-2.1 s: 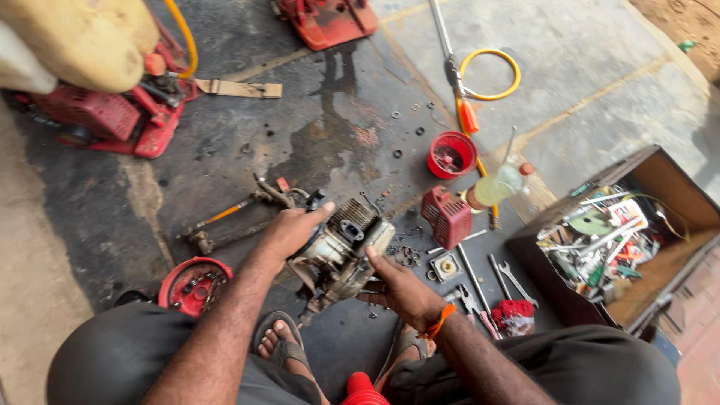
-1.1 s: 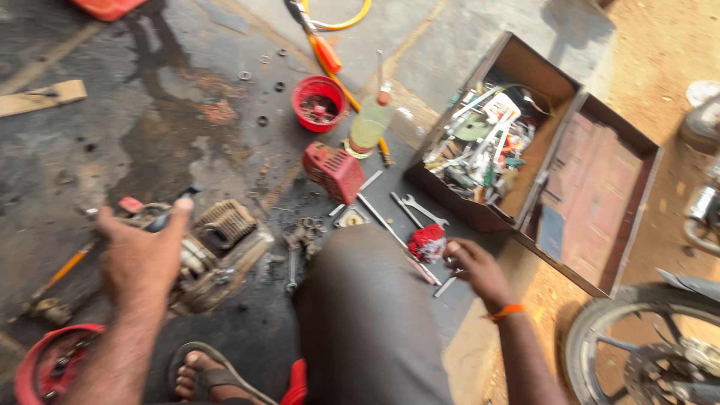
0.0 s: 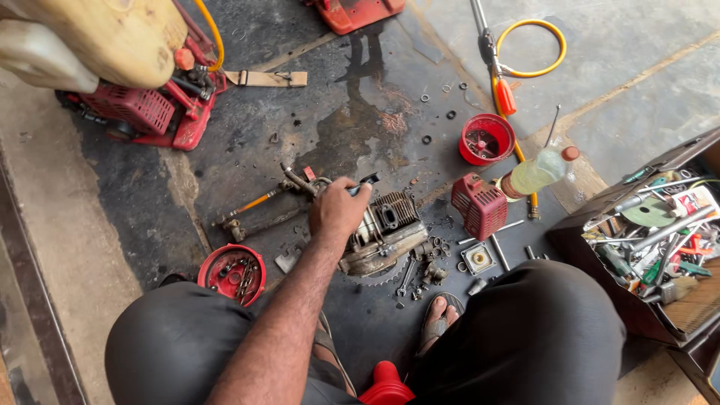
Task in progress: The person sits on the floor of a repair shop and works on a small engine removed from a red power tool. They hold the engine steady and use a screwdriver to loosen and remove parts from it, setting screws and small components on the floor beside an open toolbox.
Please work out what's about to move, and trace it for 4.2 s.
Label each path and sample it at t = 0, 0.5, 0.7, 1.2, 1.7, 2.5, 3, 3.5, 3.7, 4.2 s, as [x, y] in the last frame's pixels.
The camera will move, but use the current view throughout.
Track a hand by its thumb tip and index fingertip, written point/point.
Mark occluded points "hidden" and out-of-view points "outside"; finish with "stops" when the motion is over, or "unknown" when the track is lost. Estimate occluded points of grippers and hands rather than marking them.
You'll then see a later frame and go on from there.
stubby green screwdriver: [564, 291] [635, 224] [497, 233] [427, 249] [415, 238] stops
left hand: [369, 188]/[356, 188] [382, 185]/[345, 166] [384, 187]/[358, 165] [399, 201]/[379, 172] [399, 200]/[379, 175] [399, 203]/[376, 178] stops
right hand: [554, 294]/[550, 295] [658, 241]/[630, 236] [518, 233]/[500, 225] [426, 256]/[428, 255] [413, 239]/[421, 244] [410, 240]/[424, 239] [406, 238]/[422, 235] [407, 232]/[424, 238] [408, 239]/[422, 235] [406, 236]/[427, 241]

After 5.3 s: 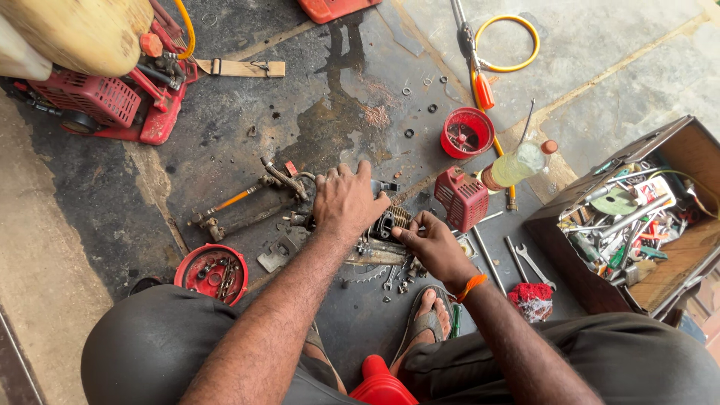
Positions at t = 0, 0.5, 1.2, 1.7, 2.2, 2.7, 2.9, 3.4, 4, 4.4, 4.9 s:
stubby green screwdriver: [403, 231] [401, 229] [394, 225] [395, 231] [393, 231] [393, 230] [393, 230] [394, 228] [391, 231] stops
left hand: [384, 197]/[360, 172] [385, 197]/[359, 173] [376, 193]/[347, 182] [371, 195]/[342, 182] [371, 195]/[341, 185] [372, 195]/[340, 182] [372, 196]/[342, 185] [365, 190]/[335, 182] [364, 194]/[332, 190] stops
right hand: [392, 229]/[412, 235] [394, 232]/[411, 234] [392, 233]/[404, 226] [392, 235]/[406, 231] [389, 237]/[400, 235] [390, 241]/[395, 231] [387, 234]/[398, 232] [397, 232]/[407, 234] [389, 239]/[402, 240] stops

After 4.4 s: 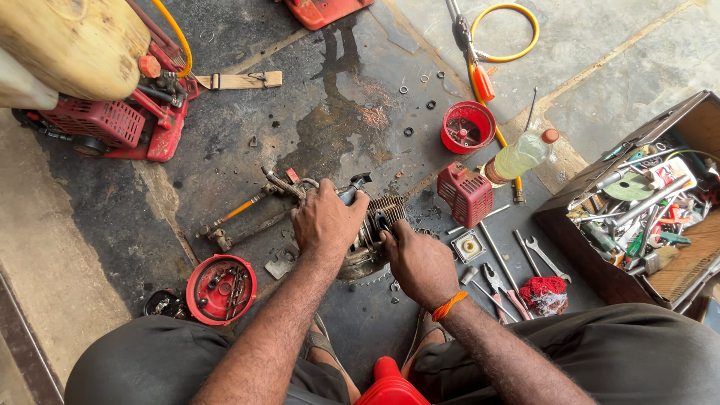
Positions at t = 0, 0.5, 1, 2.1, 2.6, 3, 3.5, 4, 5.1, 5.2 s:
small metal engine with cooling fins: [361, 234] [361, 231] [362, 228] [354, 228] [365, 230] [328, 222] [321, 227] [349, 231] [337, 230] [338, 231]
long screwdriver with green handle and yellow-sleeved shaft: [468, 328] [468, 328] [468, 328] [468, 328] [468, 328] [468, 328] [468, 328] hidden outside [700, 165]
stubby green screwdriver: [388, 231] [386, 229] [380, 241] [389, 226] outside [535, 323] [525, 325] hidden hidden hidden
left hand: [361, 194]/[331, 192] [360, 194]/[330, 195] [356, 190]/[332, 191] [351, 186]/[328, 191] [346, 185]/[322, 190] [306, 186]/[302, 180] [305, 191]/[291, 213] [329, 197]/[312, 199] [317, 182]/[306, 197] [318, 177]/[304, 189]
right hand: [383, 236]/[398, 240] [384, 235]/[399, 240] [386, 233]/[382, 249] [382, 234]/[395, 222] outside [523, 316]/[527, 318] [514, 326]/[520, 321] [466, 324]/[475, 327] outside outside/[707, 123]

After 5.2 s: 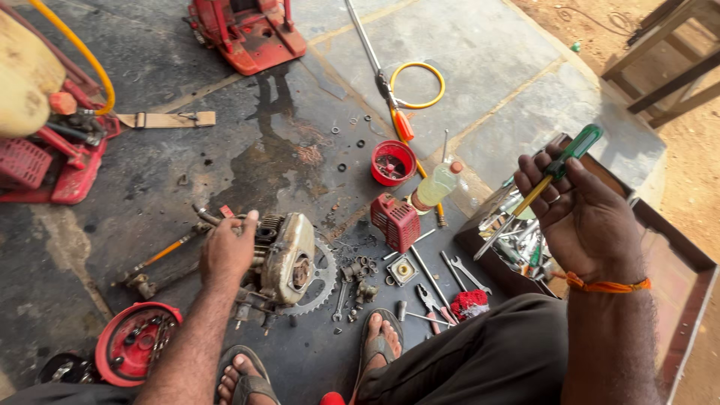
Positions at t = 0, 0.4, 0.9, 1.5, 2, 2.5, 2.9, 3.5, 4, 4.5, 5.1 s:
small metal engine with cooling fins: [276, 261] [244, 266] [244, 266] [244, 266] [244, 266] [278, 260] [295, 261] [310, 256] [316, 264] stops
long screwdriver with green handle and yellow-sleeved shaft: [547, 180] [412, 213] [284, 191] [343, 229] [364, 224] [386, 237] [367, 251] [371, 266] [390, 274] [369, 266] [368, 269]
left hand: [254, 211]/[239, 224] [401, 244]/[410, 241] [292, 182]/[297, 182] [322, 202]/[329, 203] [362, 204]/[370, 216] [261, 227]/[260, 245] [296, 225]/[261, 215] [330, 221]/[306, 186] [343, 243]/[304, 225] [345, 237]/[310, 223] [346, 236]/[310, 225]
right hand: [580, 160]/[551, 152] [429, 218]/[413, 205] [478, 215]/[460, 203] [382, 260]/[387, 238] [397, 242]/[390, 222] [395, 253]/[393, 248] [376, 268]/[374, 254] [377, 282]/[382, 268] [402, 292]/[404, 278] [399, 288]/[388, 267] [395, 295]/[386, 269]

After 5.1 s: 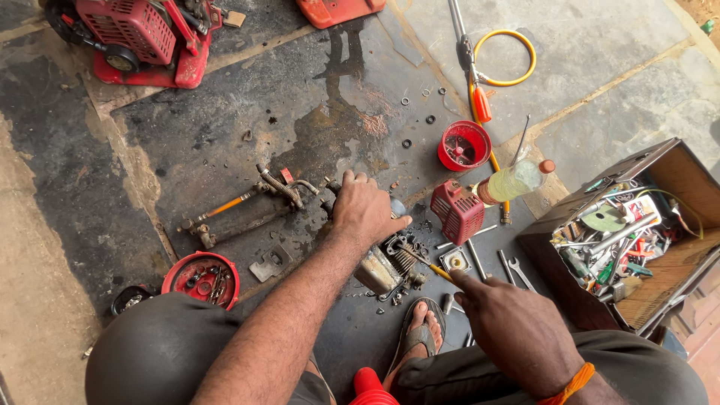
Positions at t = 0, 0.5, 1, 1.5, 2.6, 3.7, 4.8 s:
long screwdriver with green handle and yellow-sleeved shaft: [443, 273] [432, 269] [436, 254] [421, 259] [427, 286] [428, 255] [438, 264]
left hand: [409, 223]/[371, 204] [408, 219]/[372, 208] [409, 221]/[372, 207] [410, 220]/[372, 206] [410, 223]/[373, 211] [412, 220]/[388, 206] [415, 225]/[395, 207]
right hand: [462, 301]/[453, 270] [447, 301]/[446, 276] [470, 272]/[456, 265] [441, 295]/[444, 285] [431, 313]/[438, 282] [458, 271]/[460, 269] [464, 275]/[460, 270]

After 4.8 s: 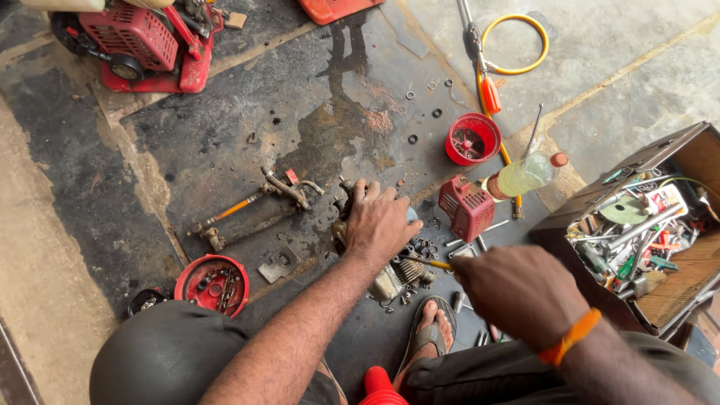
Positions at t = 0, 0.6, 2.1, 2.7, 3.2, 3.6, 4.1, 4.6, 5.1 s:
long screwdriver with green handle and yellow-sleeved shaft: [443, 266] [444, 265] [455, 274] [428, 259] [447, 260] [430, 266] [459, 274] [443, 261] [439, 276]
left hand: [420, 225]/[399, 207] [424, 227]/[403, 207] [420, 218]/[403, 211] [420, 220]/[406, 213] [420, 223]/[405, 214] [419, 224]/[405, 217] [418, 224]/[404, 217] [420, 224]/[404, 218] [398, 198]/[347, 161]
right hand: [470, 277]/[466, 271] [462, 275]/[468, 278] [486, 296]/[477, 276] [455, 273]/[467, 269] [471, 267]/[451, 256] [460, 287]/[463, 275] [483, 291]/[481, 282] [465, 268]/[462, 262] [459, 289]/[457, 284]

